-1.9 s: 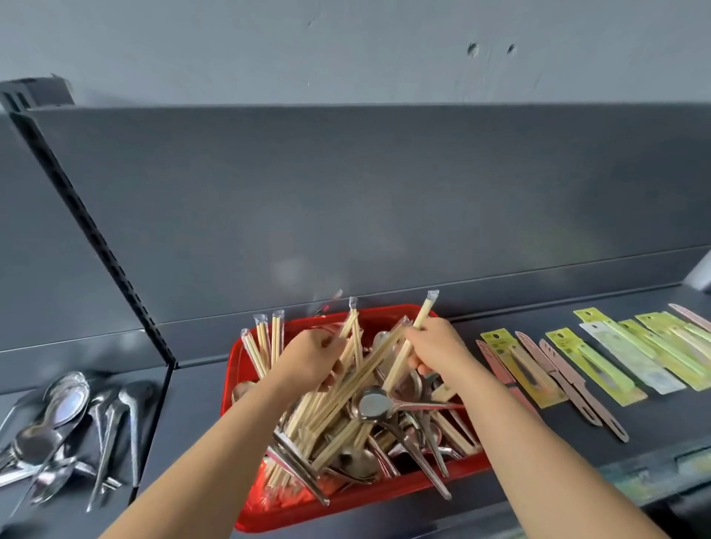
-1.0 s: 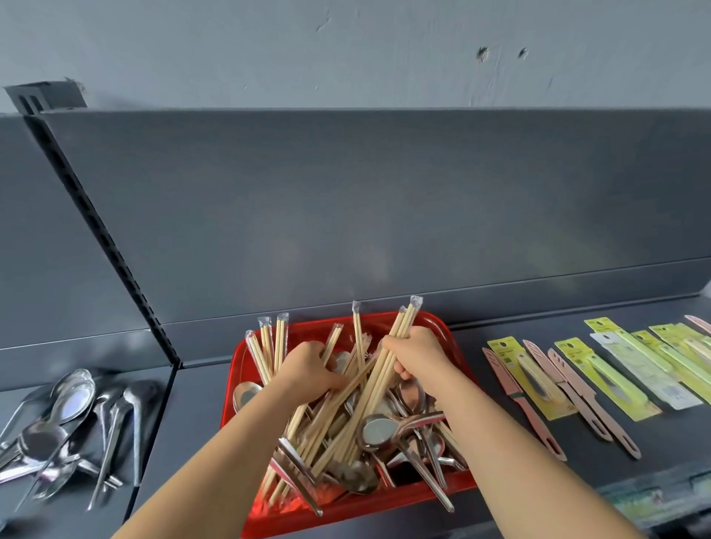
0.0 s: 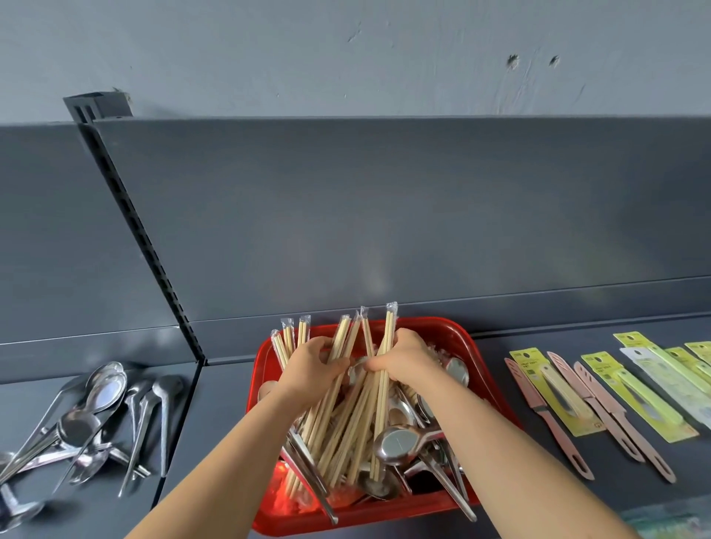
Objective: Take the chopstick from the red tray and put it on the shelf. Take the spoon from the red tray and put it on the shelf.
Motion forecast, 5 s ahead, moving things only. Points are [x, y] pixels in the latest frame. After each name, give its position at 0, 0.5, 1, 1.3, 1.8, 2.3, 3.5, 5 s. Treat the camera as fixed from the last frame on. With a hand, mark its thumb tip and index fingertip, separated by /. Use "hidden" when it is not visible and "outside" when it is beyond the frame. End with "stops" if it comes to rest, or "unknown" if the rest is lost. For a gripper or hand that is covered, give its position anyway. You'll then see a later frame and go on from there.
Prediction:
bunch of wrapped chopsticks: [323, 389] [326, 365] [256, 320] [41, 415] outside outside outside hidden
bunch of wrapped chopsticks: [380, 389] [400, 342] [363, 270] [154, 321] outside outside outside hidden
left hand: [348, 357]/[340, 344] [340, 308]/[348, 320] [242, 245]/[266, 258] [13, 330]/[49, 337] outside outside outside [324, 411]/[331, 391]
right hand: [362, 366]/[381, 349] [392, 305]/[396, 305] [360, 225]/[359, 229] [159, 265]/[162, 270] outside outside outside [442, 467]/[455, 451]

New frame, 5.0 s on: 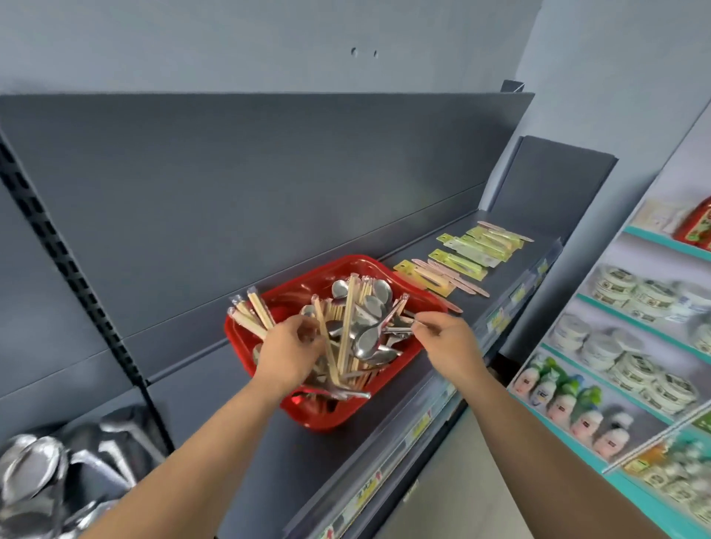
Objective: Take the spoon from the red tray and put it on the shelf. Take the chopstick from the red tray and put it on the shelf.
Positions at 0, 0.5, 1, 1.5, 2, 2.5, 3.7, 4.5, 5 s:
bunch of metal spoons: hidden [354, 322] [341, 307] [348, 302] [327, 296] [284, 312] outside hidden hidden
bunch of metal spoons: hidden [390, 314] [380, 293] [382, 295] [366, 300] [329, 282] [81, 470] [67, 481] [67, 481]
left hand: [323, 337]/[318, 324] [356, 330]/[349, 323] [339, 314]/[335, 304] [356, 310]/[343, 307] [333, 308]/[329, 316] [295, 306]/[297, 303] outside [259, 349]/[254, 337] [321, 326]/[304, 325]
right hand: [413, 325]/[412, 317] [393, 317]/[396, 310] [398, 292]/[391, 288] [400, 297]/[392, 289] [376, 311]/[369, 297] [342, 295]/[331, 284] [130, 463]/[113, 459] [380, 307]/[378, 297] [362, 304]/[373, 309]

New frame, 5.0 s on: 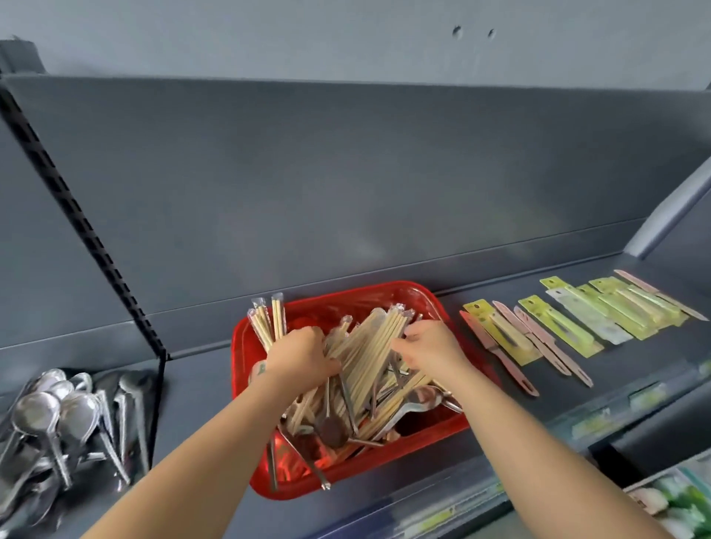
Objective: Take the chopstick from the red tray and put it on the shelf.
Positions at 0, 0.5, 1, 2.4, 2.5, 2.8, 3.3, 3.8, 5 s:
bunch of wrapped chopsticks: [319, 372] [328, 332] [352, 344] [326, 270] [288, 268] outside hidden hidden outside
bunch of wrapped chopsticks: [375, 361] [389, 359] [392, 366] [393, 295] [371, 283] [187, 322] outside outside outside
left hand: [337, 357]/[320, 350] [340, 322]/[337, 325] [366, 360]/[353, 354] [326, 242]/[322, 262] [293, 236]/[287, 257] [30, 295]/[25, 328] unknown
right hand: [393, 345]/[408, 354] [396, 333]/[399, 331] [394, 334]/[403, 344] [385, 232]/[382, 247] [363, 217]/[358, 235] [186, 234]/[196, 264] outside outside outside

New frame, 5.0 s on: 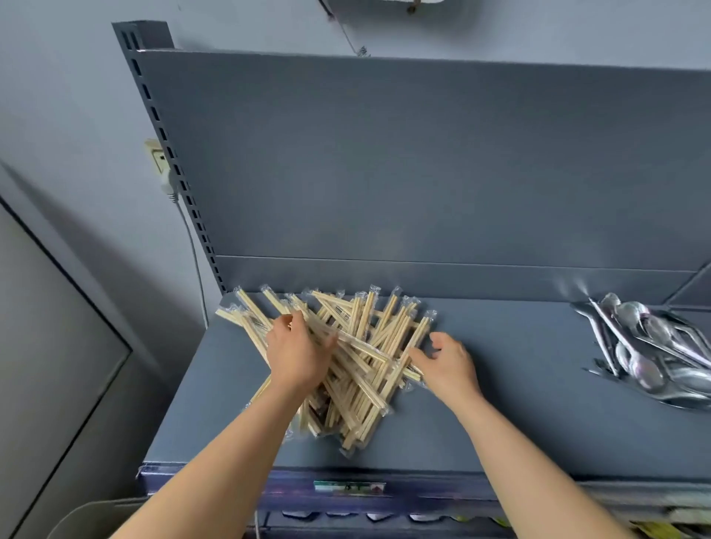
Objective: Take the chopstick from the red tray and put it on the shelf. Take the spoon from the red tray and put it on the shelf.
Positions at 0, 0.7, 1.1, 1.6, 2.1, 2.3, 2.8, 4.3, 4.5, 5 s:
bunch of wrapped chopsticks: [324, 361] [362, 362] hidden hidden hidden hidden hidden hidden hidden hidden
bunch of wrapped chopsticks: [391, 372] [420, 374] hidden hidden hidden hidden hidden hidden hidden hidden
left hand: [333, 327]/[299, 311] [601, 372]/[596, 360] outside outside outside outside outside outside outside outside
right hand: [409, 347]/[431, 332] outside outside outside outside outside outside outside outside outside

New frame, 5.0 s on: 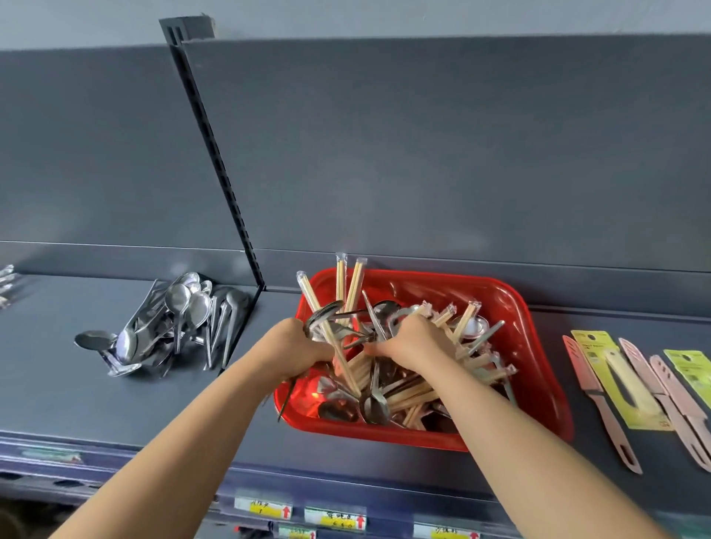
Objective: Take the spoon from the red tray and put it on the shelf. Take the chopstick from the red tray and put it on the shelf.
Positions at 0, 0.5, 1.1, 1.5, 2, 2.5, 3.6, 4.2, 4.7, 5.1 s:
bunch of metal spoons: [310, 339] [255, 306] [119, 317] [130, 314] [134, 319] [142, 317] hidden hidden hidden hidden
bunch of metal spoons: [386, 333] [369, 312] [175, 328] [164, 332] [174, 338] [173, 338] [189, 329] [189, 329] hidden hidden
red plastic tray: [420, 361] [420, 361] [420, 361] [420, 361] [420, 361] [420, 361] [420, 361] [398, 388] [405, 385] [400, 373]
left hand: [327, 354]/[314, 355] [272, 315]/[265, 320] [135, 316]/[115, 328] [140, 323]/[124, 329] [137, 312]/[130, 304] [133, 310]/[137, 305] [335, 320]/[308, 313] [320, 310]/[281, 281] [362, 280]/[350, 292] [365, 276]/[363, 287]
right hand: [362, 343]/[401, 347] [362, 287]/[377, 313] [196, 310]/[212, 323] [190, 316]/[206, 334] [199, 327]/[216, 320] [208, 327]/[221, 323] [468, 359]/[499, 340] [463, 341]/[476, 318] [456, 292]/[462, 310] [433, 291]/[449, 295]

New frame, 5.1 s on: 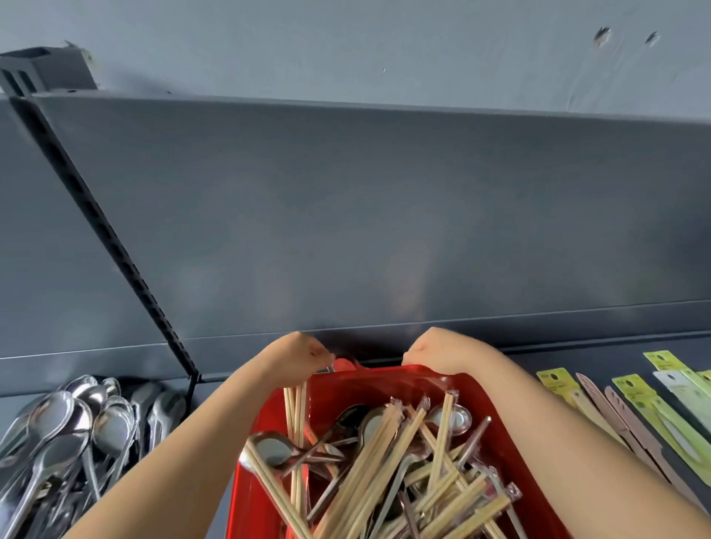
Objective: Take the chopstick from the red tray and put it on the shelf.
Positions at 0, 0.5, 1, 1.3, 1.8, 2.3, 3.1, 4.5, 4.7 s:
metal spoon: [357, 365] [363, 364] [368, 335] [422, 385] [443, 451] [427, 446] [425, 483] hidden hidden
bunch of wrapped chopsticks: [367, 472] [367, 472] [367, 472] [367, 472] [367, 472] [360, 493] [359, 428] [346, 439] [342, 427]
wrapped wooden chopsticks: hidden hidden hidden outside outside outside [449, 513] [446, 419] [444, 397]
red plastic tray: [389, 472] [383, 463] [388, 490] stops
left hand: [329, 353]/[327, 363] [336, 355]/[338, 365] [335, 333]/[345, 328] [359, 409]/[355, 398] [362, 464]/[362, 438] [349, 473]/[348, 447] [350, 443]/[348, 463] [358, 477]/[345, 469] [356, 443]/[350, 454]
right hand: [409, 361]/[429, 369] [384, 372]/[382, 380] [386, 342]/[375, 342] [429, 401]/[426, 391] [466, 475]/[455, 463] [451, 489]/[430, 463] [472, 463]/[456, 464] [463, 436]/[468, 440] [445, 415]/[463, 425]

